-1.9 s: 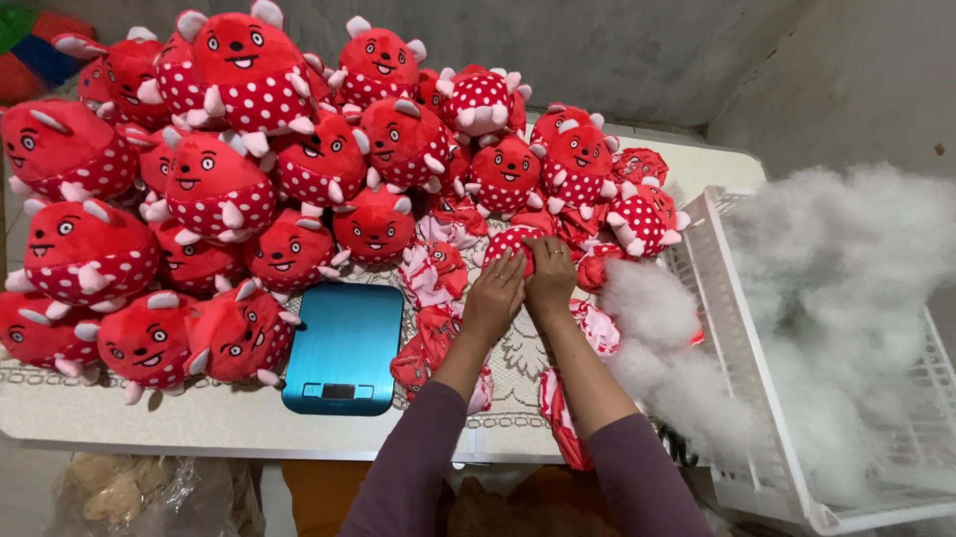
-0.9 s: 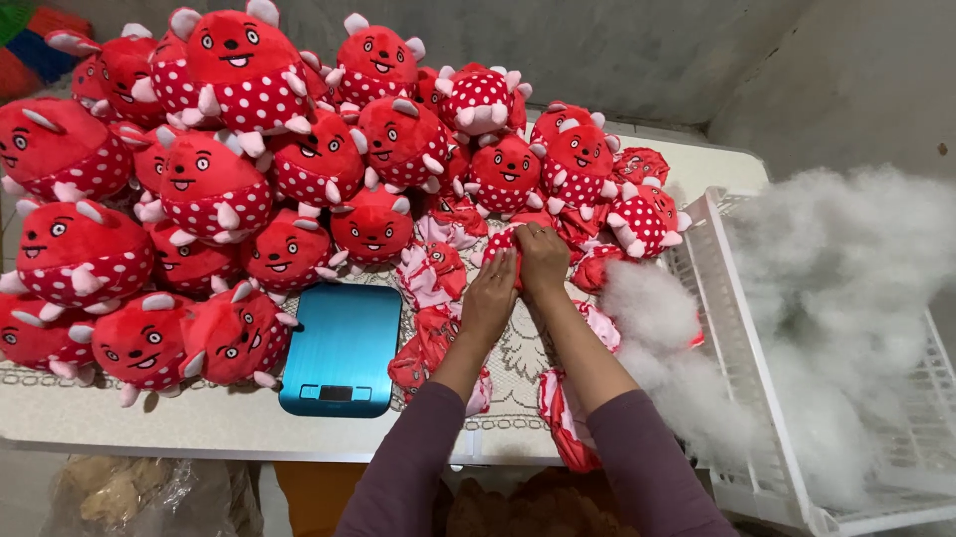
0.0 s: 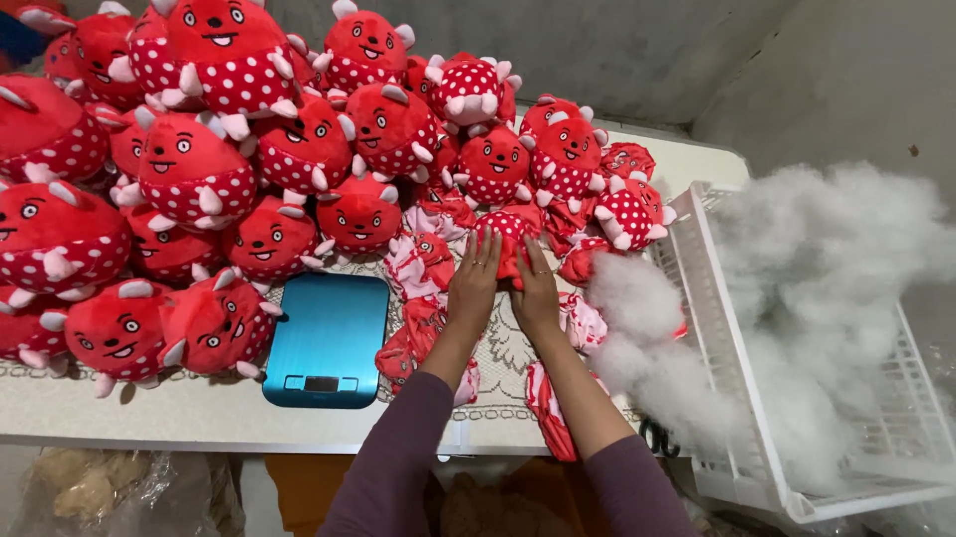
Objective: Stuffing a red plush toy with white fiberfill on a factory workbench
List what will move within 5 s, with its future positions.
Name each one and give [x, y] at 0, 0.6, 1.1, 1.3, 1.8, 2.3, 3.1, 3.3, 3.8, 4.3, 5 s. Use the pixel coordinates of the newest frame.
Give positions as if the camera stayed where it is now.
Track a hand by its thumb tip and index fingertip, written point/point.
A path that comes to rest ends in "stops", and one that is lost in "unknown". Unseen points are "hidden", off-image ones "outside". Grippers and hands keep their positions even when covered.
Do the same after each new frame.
left hand: [489, 271]/[501, 234] [499, 278]/[506, 250] [502, 277]/[501, 236] [498, 277]/[502, 257] [511, 275]/[517, 253] [487, 266]/[497, 235] [493, 275]/[508, 249] [491, 273]/[507, 253] [499, 273]/[506, 238] [504, 271]/[508, 261] [500, 270]/[506, 237]
right hand: [511, 271]/[512, 245] [512, 277]/[511, 240] [524, 274]/[517, 245] [518, 274]/[516, 239] [540, 272]/[536, 262] [516, 275]/[500, 252] [515, 270]/[519, 256] [511, 276]/[537, 236] [523, 273]/[518, 257] [518, 270]/[519, 264] [516, 273]/[510, 254]

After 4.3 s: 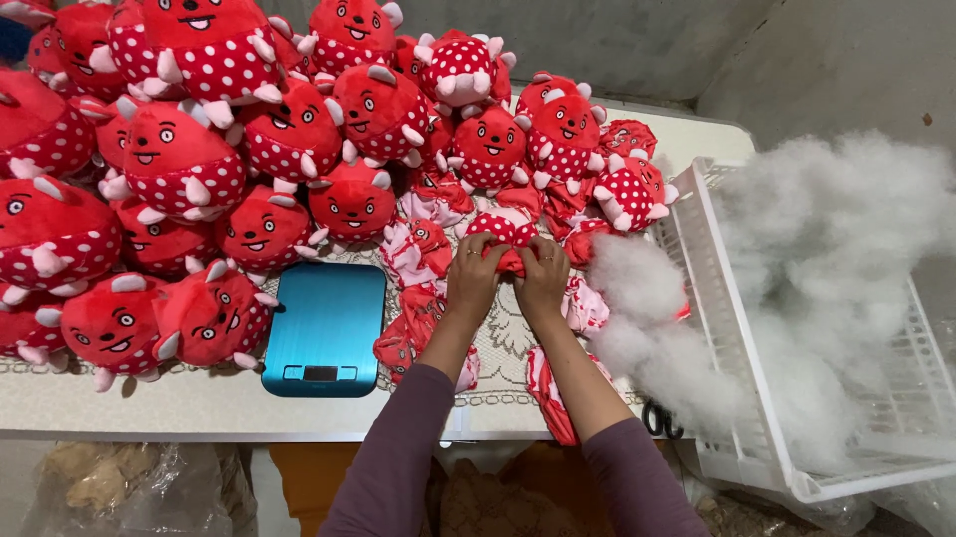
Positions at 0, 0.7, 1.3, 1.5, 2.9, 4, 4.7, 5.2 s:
left hand: [502, 258]/[506, 248] [498, 257]/[503, 223] [489, 257]/[496, 222] [482, 255]/[494, 225] [483, 262]/[501, 219] [481, 257]/[487, 219] stops
right hand: [516, 256]/[517, 251] [514, 260]/[508, 240] [506, 251]/[517, 232] [498, 222]/[499, 200] [526, 257]/[510, 198] [497, 253]/[490, 211] [480, 225]/[479, 208] [511, 259]/[507, 209]

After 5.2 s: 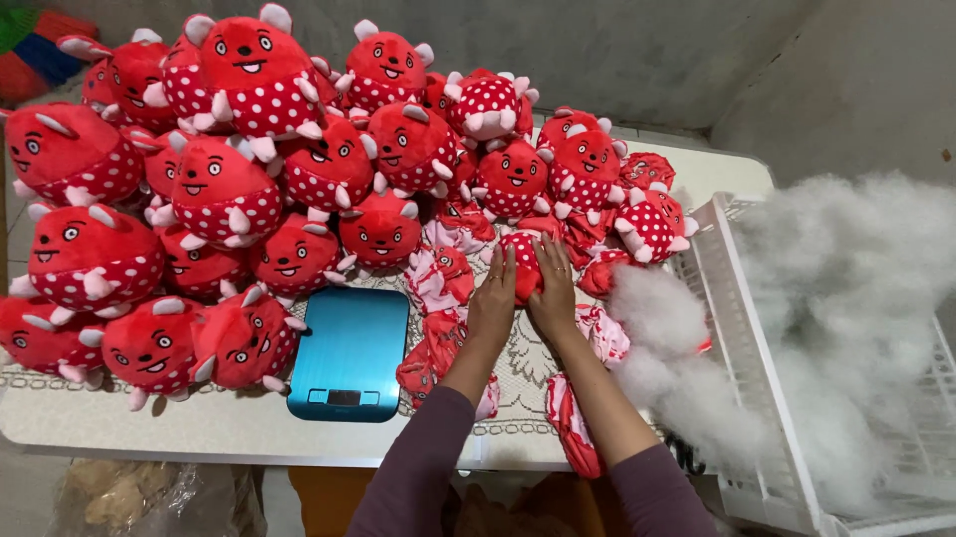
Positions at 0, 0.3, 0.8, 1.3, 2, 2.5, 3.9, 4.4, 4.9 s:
left hand: [503, 284]/[510, 249] [504, 285]/[510, 248] [514, 280]/[517, 244] [509, 285]/[521, 248] [507, 286]/[518, 250] [506, 284]/[518, 252] [508, 283]/[515, 248] [511, 282]/[514, 271] [505, 277]/[516, 246]
right hand: [534, 285]/[532, 237] [524, 257]/[522, 228] [520, 260]/[532, 220] [545, 263]/[535, 247] [526, 256]/[521, 249] [522, 243]/[521, 244] [531, 280]/[527, 260] [532, 282]/[534, 252] [539, 279]/[534, 246]

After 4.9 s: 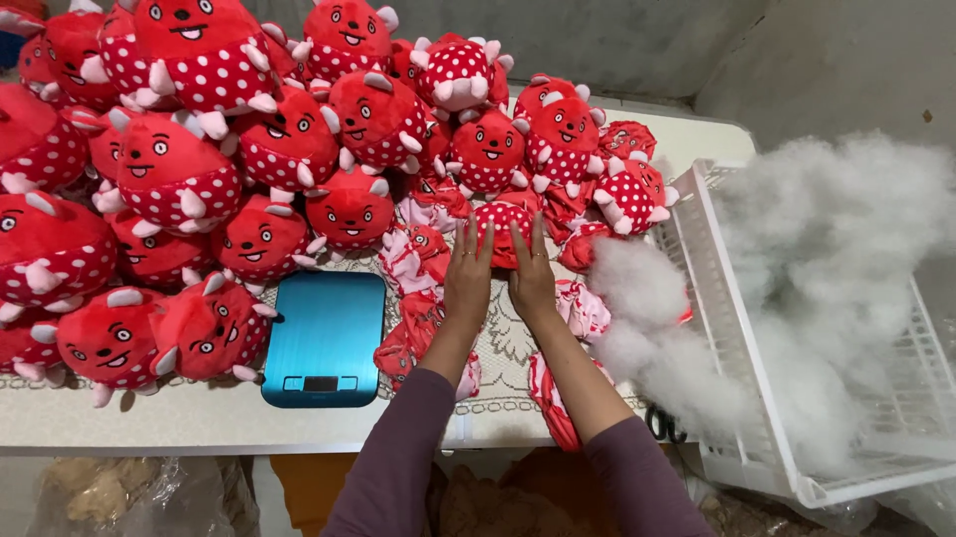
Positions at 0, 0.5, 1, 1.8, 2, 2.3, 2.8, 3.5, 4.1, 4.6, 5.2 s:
small white fiberfill tuft: hidden hidden hidden hidden hidden hidden [595, 264] [596, 265] [564, 264] [521, 251] [509, 265]
left hand: [483, 254]/[493, 222] [502, 259]/[519, 239] [490, 256]/[503, 231] [539, 267]/[549, 239] [580, 273]/[600, 235] [591, 263]/[603, 243] [587, 273]/[598, 235] [577, 258]/[573, 258] [553, 254]/[563, 219] [504, 269]/[490, 224] [500, 255]/[491, 225]
right hand: [518, 255]/[511, 221] [527, 249]/[517, 247] [522, 254]/[514, 247] [591, 263]/[632, 238] [602, 277]/[612, 251] [599, 279]/[605, 252] [593, 276]/[609, 255] [624, 269]/[634, 251] [560, 261]/[563, 231] [516, 260]/[511, 245] [504, 269]/[505, 264]

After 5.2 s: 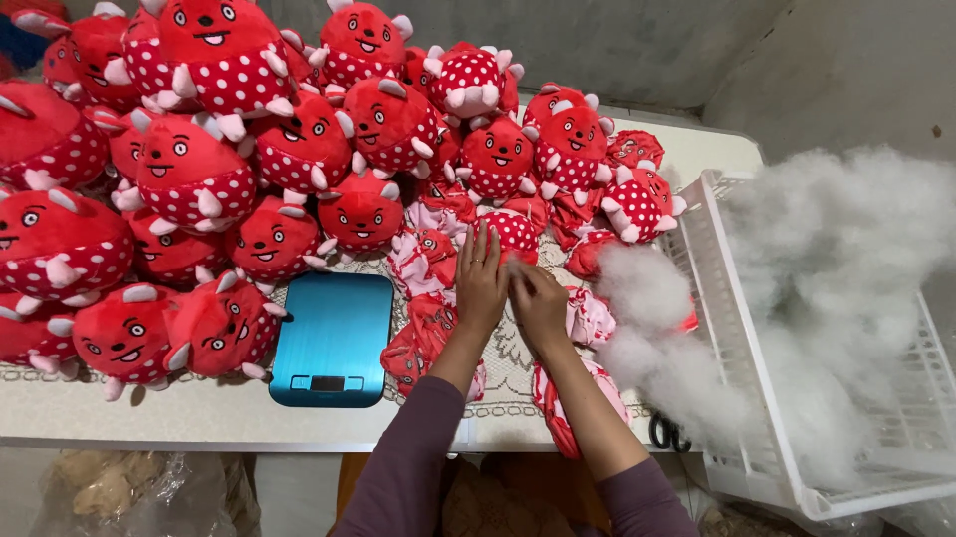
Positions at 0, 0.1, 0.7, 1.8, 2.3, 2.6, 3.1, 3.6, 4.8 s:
left hand: [506, 259]/[498, 229] [505, 260]/[496, 228] [505, 264]/[505, 233] [507, 265]/[507, 232] [499, 267]/[500, 232] [508, 264]/[515, 238] [515, 275]/[510, 225] [585, 268]/[603, 242] [581, 265]/[584, 256]
right hand: [511, 272]/[511, 267] [508, 281]/[505, 269] [506, 237]/[506, 224] [506, 232]/[497, 212] [502, 243]/[494, 218] [510, 240]/[506, 215] [579, 262]/[599, 223] [597, 272]/[596, 264] [628, 264]/[630, 250]

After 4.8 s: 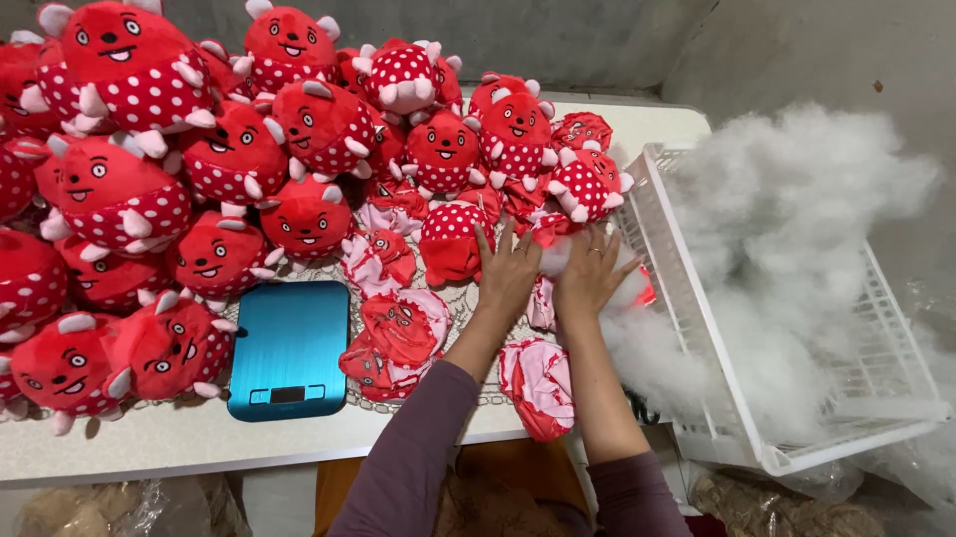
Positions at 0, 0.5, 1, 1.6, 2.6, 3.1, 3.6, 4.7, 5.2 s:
small white fiberfill tuft: [551, 258] [518, 247] [493, 250] [455, 260] hidden hidden hidden hidden hidden
left hand: [533, 254]/[535, 244] [518, 251]/[505, 227] [483, 257]/[483, 237] [452, 254]/[442, 223] [453, 255]/[445, 226] [457, 259]/[453, 232] [455, 271]/[463, 228] [454, 263]/[457, 227] [450, 259]/[456, 232]
right hand: [580, 247]/[581, 234] [557, 272]/[571, 237] [493, 258]/[484, 230] [457, 263]/[453, 252] [456, 253]/[441, 222] [449, 247]/[441, 215] [463, 235]/[451, 203] [466, 260]/[453, 202] [458, 233]/[450, 204]

